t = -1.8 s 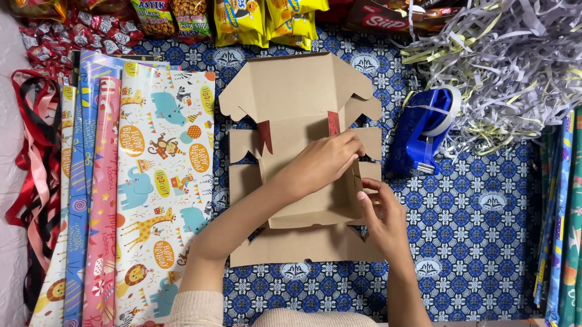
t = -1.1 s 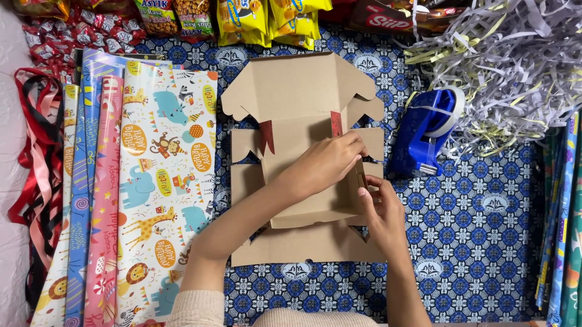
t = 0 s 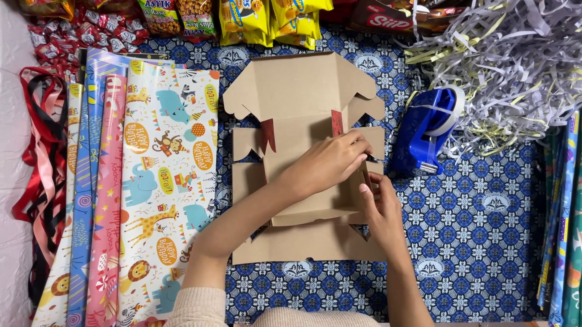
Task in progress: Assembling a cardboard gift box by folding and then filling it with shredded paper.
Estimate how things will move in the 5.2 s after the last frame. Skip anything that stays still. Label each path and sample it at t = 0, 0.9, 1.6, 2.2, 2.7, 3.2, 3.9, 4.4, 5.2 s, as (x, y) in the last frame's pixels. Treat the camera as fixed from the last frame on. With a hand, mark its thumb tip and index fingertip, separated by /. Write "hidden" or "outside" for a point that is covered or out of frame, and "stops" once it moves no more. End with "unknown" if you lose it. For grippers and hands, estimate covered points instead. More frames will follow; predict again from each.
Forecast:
brown cardboard gift box with red printed flaps: (307, 141) (303, 141) (304, 140) (304, 139) (303, 143) (305, 155) (304, 156) (308, 157) (309, 171)
left hand: (364, 156)/(363, 153) (252, 124)/(256, 121) (230, 115)/(221, 102) (240, 107)/(235, 106) (240, 112)/(242, 116) (246, 130)/(242, 131) (267, 184)/(257, 163) (261, 191)/(268, 169) (242, 143)/(230, 134)
right hand: (363, 184)/(363, 176) (374, 138)/(365, 124) (370, 118)/(374, 96) (373, 114)/(371, 93) (350, 136)/(343, 116) (355, 147)/(349, 143) (358, 196)/(354, 161) (372, 196)/(357, 177) (376, 151)/(382, 135)

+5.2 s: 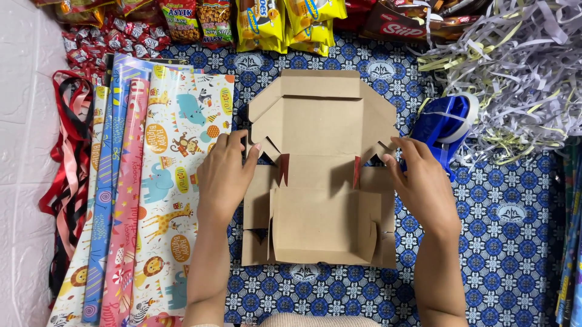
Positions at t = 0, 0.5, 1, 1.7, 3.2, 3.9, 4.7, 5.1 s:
left hand: (255, 145)/(244, 136) (255, 144)/(249, 135) (264, 150)/(260, 134) (310, 158)/(310, 140) (329, 175)/(331, 143) (327, 175)/(332, 143) (327, 176)/(331, 144) (323, 179)/(332, 144)
right hand: (387, 156)/(393, 141) (377, 155)/(387, 136) (380, 152)/(387, 127) (340, 157)/(340, 129) (356, 155)/(356, 135) (361, 125)/(361, 106) (358, 122)/(360, 104) (359, 126)/(359, 109)

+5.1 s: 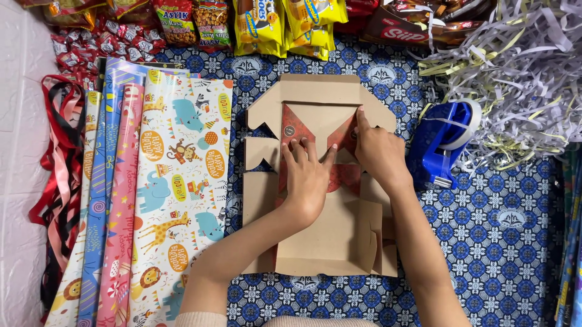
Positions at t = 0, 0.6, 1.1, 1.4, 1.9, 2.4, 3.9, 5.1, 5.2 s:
left hand: (323, 186)/(332, 150) (315, 185)/(333, 151) (315, 183)/(333, 151) (317, 179)/(334, 151) (322, 173)/(332, 150) (320, 182)/(316, 171) (320, 176)/(319, 159) (284, 136)/(282, 141) (281, 148)/(279, 153)
right hand: (360, 132)/(359, 114) (360, 148)/(359, 130) (358, 170)/(359, 152) (360, 182)/(357, 168) (361, 176)/(358, 170) (292, 138)/(285, 123) (281, 170)/(288, 169) (380, 166)/(374, 163) (379, 175)/(373, 171)

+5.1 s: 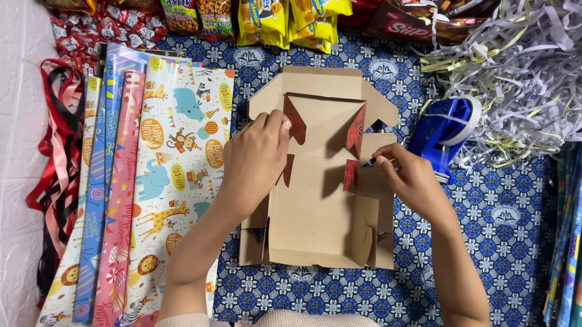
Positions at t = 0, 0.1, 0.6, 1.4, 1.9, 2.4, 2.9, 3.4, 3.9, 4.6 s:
brown cardboard gift box with red printed flaps: (320, 176) (322, 176) (321, 176) (324, 163) (330, 155) (336, 168) (329, 173) (326, 171) (323, 174) (322, 177)
left hand: (286, 125)/(284, 130) (283, 138)/(280, 143) (284, 172)/(278, 170) (288, 160)/(274, 140) (285, 155)/(281, 133) (292, 159)/(293, 151) (292, 156)/(286, 148) (292, 155)/(300, 134) (297, 172)/(304, 148) (300, 176)/(313, 160)
right hand: (380, 159)/(374, 156) (378, 168)/(373, 164) (364, 176)/(362, 161) (378, 162)/(368, 133) (373, 155)/(370, 132) (379, 153)/(372, 137) (376, 161)/(372, 149) (367, 159)/(371, 135) (352, 175)/(358, 140) (347, 175)/(338, 153)

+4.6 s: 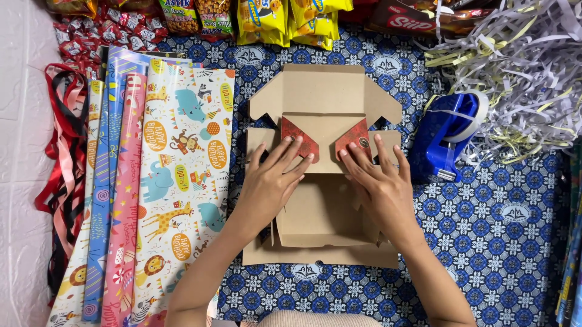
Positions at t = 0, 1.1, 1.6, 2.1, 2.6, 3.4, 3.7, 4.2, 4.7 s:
left hand: (302, 176)/(315, 159) (309, 178)/(318, 167) (307, 175)/(316, 159) (300, 179)/(316, 159) (283, 185)/(313, 158) (265, 179)/(265, 157) (282, 217)/(260, 214) (273, 213)/(262, 213) (270, 213)/(263, 215)
right hand: (350, 174)/(341, 152) (323, 178)/(316, 162) (319, 174)/(314, 157) (317, 175)/(309, 157) (317, 175)/(307, 162) (319, 176)/(311, 173) (300, 186)/(282, 187) (293, 184)/(288, 188) (288, 183)/(288, 188)

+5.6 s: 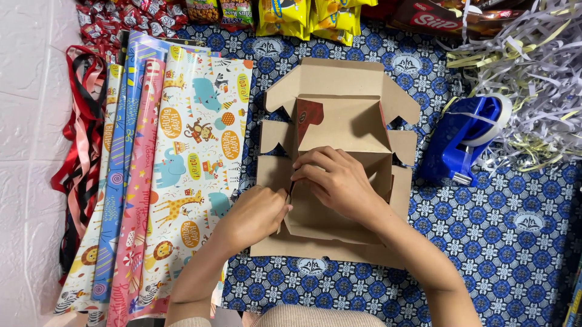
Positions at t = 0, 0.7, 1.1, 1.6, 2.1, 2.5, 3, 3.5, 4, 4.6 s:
left hand: (287, 206)/(278, 206) (289, 206)/(278, 204) (292, 205)/(280, 202) (293, 207)/(282, 203) (293, 207)/(282, 201) (294, 206)/(282, 200) (294, 208)/(280, 204) (292, 205)/(281, 203) (294, 204)/(283, 202) (300, 193)/(288, 162)
right hand: (301, 175)/(302, 179) (302, 177)/(304, 183) (302, 179)/(304, 183) (306, 179)/(300, 184) (307, 180)/(298, 188) (306, 185)/(298, 189) (306, 186)/(294, 189) (306, 193)/(298, 196) (319, 201)/(302, 199) (380, 163)/(364, 158)

